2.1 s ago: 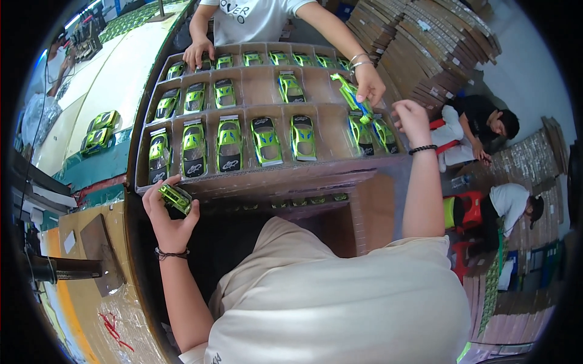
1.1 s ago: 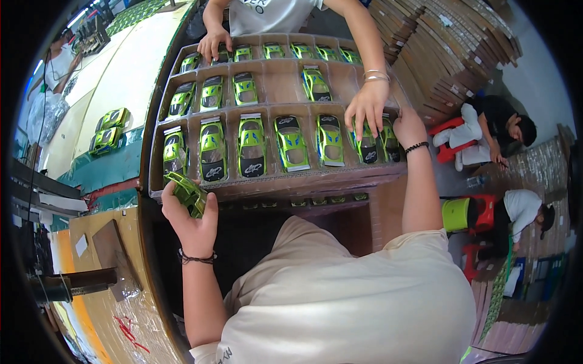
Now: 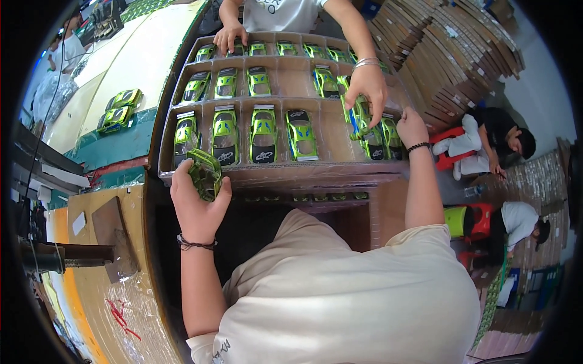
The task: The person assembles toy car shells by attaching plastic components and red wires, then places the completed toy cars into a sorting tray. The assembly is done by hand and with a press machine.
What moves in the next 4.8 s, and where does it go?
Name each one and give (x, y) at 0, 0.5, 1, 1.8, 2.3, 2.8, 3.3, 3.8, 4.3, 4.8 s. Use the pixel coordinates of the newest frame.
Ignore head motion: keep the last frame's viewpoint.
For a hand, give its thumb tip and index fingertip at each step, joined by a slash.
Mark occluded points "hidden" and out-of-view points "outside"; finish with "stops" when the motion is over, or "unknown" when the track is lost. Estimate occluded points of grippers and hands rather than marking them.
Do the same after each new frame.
right hand: (404, 120)/(405, 119) (404, 120)/(405, 118) (405, 120)/(406, 119) (415, 116)/(418, 116) (409, 120)/(412, 123) (408, 120)/(413, 124) (408, 120)/(413, 125) (409, 118)/(412, 122) (359, 97)/(365, 101) (362, 96)/(364, 100)

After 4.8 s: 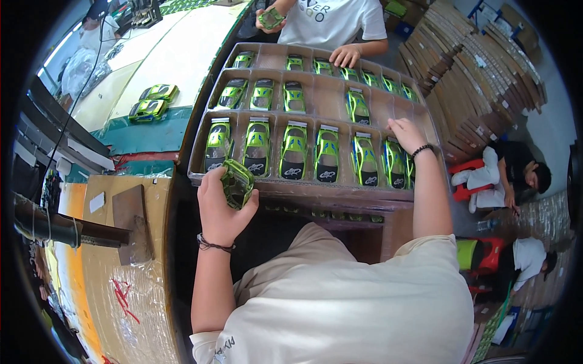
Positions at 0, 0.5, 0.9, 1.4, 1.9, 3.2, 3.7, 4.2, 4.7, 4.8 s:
green toy car shell: (237, 184) (239, 183) (242, 183) (238, 173) (241, 173) (248, 249) (232, 275) (212, 280) (192, 319) (173, 345)
left hand: (253, 193)/(226, 171) (253, 195)/(227, 172) (255, 195)/(229, 171) (252, 188)/(227, 163) (255, 191)/(229, 162) (276, 263)/(245, 219) (254, 286)/(223, 246) (209, 286)/(218, 252) (195, 311)/(163, 286) (171, 340)/(145, 326)
right hand: (390, 122)/(391, 126) (402, 122)/(406, 125) (407, 127)/(415, 127) (409, 131)/(417, 129) (400, 117)/(413, 114) (268, 269)/(229, 216) (191, 154)/(168, 112) (218, 253)/(183, 248) (190, 304)/(151, 314) (176, 333)/(150, 347)

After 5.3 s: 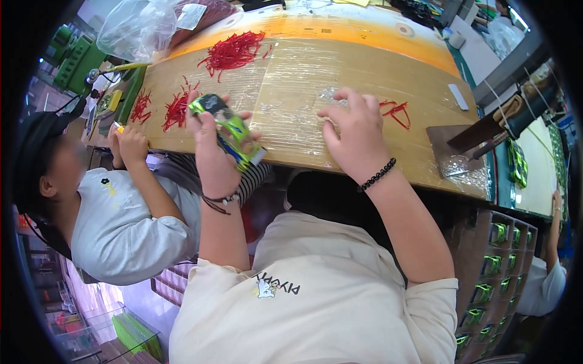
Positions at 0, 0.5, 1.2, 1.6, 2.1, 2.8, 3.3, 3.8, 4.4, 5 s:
green toy car shell: (228, 130) (234, 131) (236, 137) (223, 137) (233, 137) (235, 132) (254, 155) (312, 175) (330, 192) (335, 201)
left hand: (204, 114)/(209, 95) (209, 113)/(218, 94) (220, 114)/(232, 99) (206, 112)/(226, 102) (220, 112)/(236, 95) (217, 110)/(233, 95) (224, 121)/(257, 108) (318, 166)/(330, 140) (341, 176)/(353, 157) (345, 175)/(360, 161)
right hand: (330, 125)/(325, 118) (295, 113)/(288, 105) (462, 234)/(504, 246) (467, 251)/(498, 243) (352, 192)/(349, 177) (310, 109)/(308, 109) (313, 103)/(310, 99) (331, 159)/(331, 155) (352, 167)/(354, 164) (357, 165)/(359, 160)

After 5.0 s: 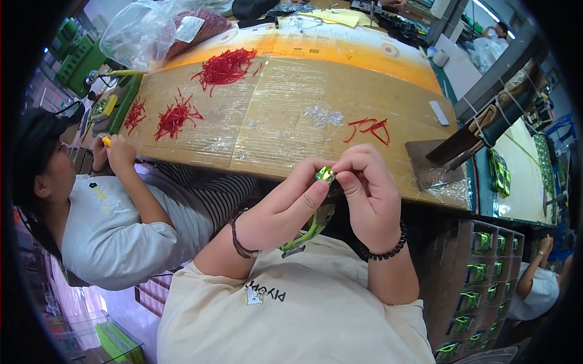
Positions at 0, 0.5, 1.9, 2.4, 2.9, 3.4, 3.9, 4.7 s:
green toy car shell: (314, 209) (313, 209) (302, 202) (309, 201) (306, 209) (310, 209) (312, 211) (325, 207)
left hand: (324, 184)/(339, 173) (321, 180)/(338, 170) (296, 166)/(316, 163) (302, 184)/(319, 165) (301, 190)/(320, 173) (300, 184)/(320, 170) (303, 190)/(323, 172) (325, 194)/(339, 172)
right hand: (336, 175)/(338, 171) (327, 187)/(330, 174) (342, 133)/(346, 133) (337, 177)/(332, 178) (335, 183)/(332, 181) (333, 186)/(336, 182) (338, 193)/(340, 187) (344, 199)/(348, 185)

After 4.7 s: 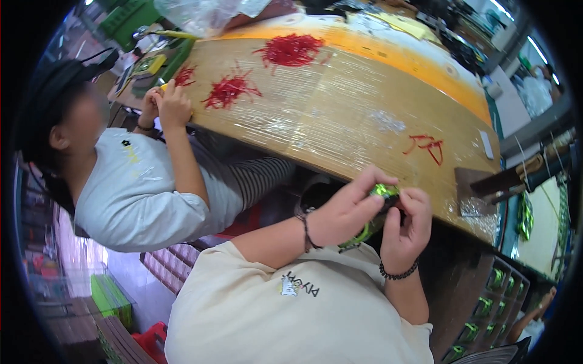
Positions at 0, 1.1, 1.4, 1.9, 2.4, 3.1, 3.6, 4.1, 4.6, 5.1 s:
green toy car shell: (373, 214) (410, 215) (435, 232) (448, 247) (446, 250) (465, 229) (472, 226) (476, 224) (467, 218) (468, 217)
left hand: (378, 202)/(394, 183) (417, 218)/(424, 207) (438, 235)/(444, 223) (441, 250)/(453, 233) (438, 255)/(443, 234) (448, 264)/(461, 198) (460, 260)/(471, 196) (472, 252)/(474, 199) (461, 250)/(462, 190) (463, 248)/(465, 186)
right hand: (392, 209)/(400, 197) (398, 231)/(423, 211) (416, 246)/(443, 231) (419, 265)/(451, 244) (404, 264)/(447, 246) (475, 237)/(477, 212) (485, 237)/(487, 210) (490, 235)/(489, 212) (479, 225)/(479, 200) (483, 225)/(479, 195)

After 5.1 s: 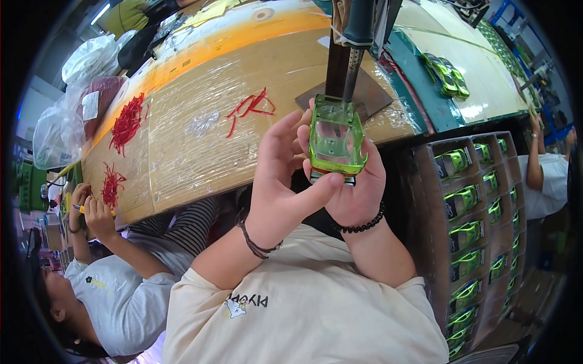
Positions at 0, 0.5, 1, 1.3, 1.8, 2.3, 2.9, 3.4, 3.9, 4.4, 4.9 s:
green toy car shell: (336, 137) (340, 154) (434, 106) (495, 143) (522, 302) (515, 297) (499, 298) (497, 289) (497, 289) hidden hidden
left hand: (338, 181)/(297, 114) (335, 195)/(305, 125) (314, 277)/(348, 248) outside outside (348, 313)/(383, 307) (364, 264)/(390, 247) (367, 255)/(397, 246) (312, 177)/(317, 159) (129, 169)/(125, 162) (124, 184)/(114, 178)
right hand: (364, 130)/(327, 106) (369, 151)/(344, 127) (448, 111)/(467, 119) (504, 151)/(528, 159) (526, 295)/(535, 298) (503, 297)/(524, 280) (496, 301)/(494, 287) (494, 299)/(492, 286) (505, 300)/(510, 284) (243, 173)/(227, 157) (224, 134)/(215, 121)

